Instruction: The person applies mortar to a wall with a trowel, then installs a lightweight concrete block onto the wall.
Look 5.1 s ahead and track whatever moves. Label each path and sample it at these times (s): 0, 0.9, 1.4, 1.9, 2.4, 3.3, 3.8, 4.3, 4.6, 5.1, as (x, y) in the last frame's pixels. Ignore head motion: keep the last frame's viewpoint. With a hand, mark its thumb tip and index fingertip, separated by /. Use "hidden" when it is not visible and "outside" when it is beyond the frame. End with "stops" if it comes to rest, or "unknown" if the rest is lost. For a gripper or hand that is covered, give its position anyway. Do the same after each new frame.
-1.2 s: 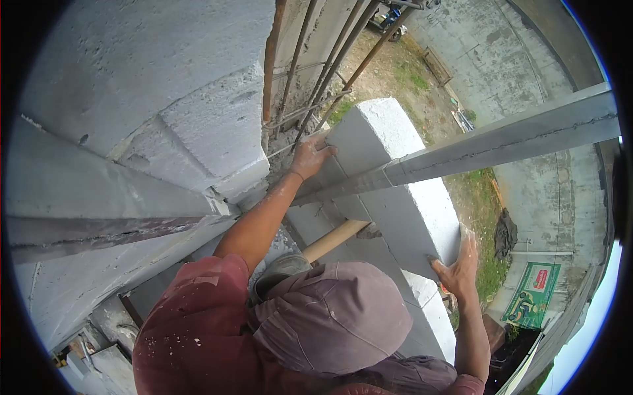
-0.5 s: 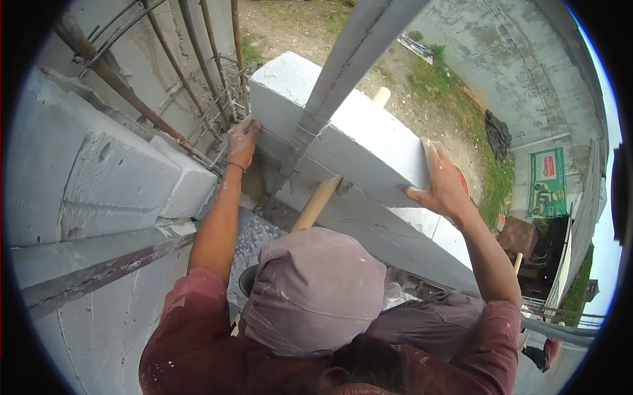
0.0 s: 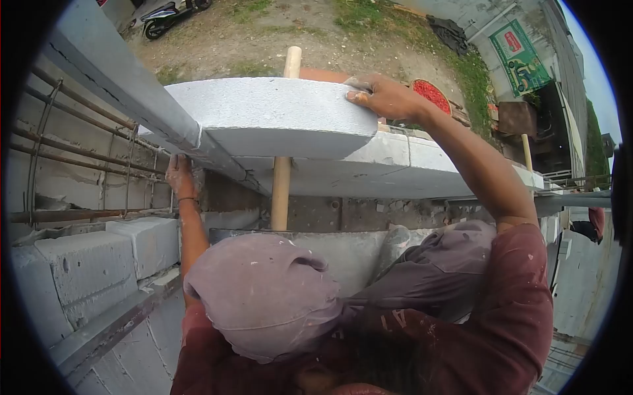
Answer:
left hand: (182, 153)/(180, 148) (187, 161)/(185, 159) (192, 155)/(158, 153) (199, 145)/(174, 149) (199, 145)/(177, 147) (195, 158)/(160, 146) (196, 155)/(176, 151) (194, 151)/(177, 151) (191, 153)/(178, 151) (194, 156)/(173, 148)
right hand: (346, 95)/(345, 91) (351, 95)/(348, 91) (350, 96)/(350, 90) (351, 94)/(350, 90) (352, 95)/(350, 90) (351, 88)/(347, 74) (217, 170)/(201, 153) (217, 171)/(202, 150) (212, 164)/(202, 150) (211, 162)/(206, 142)

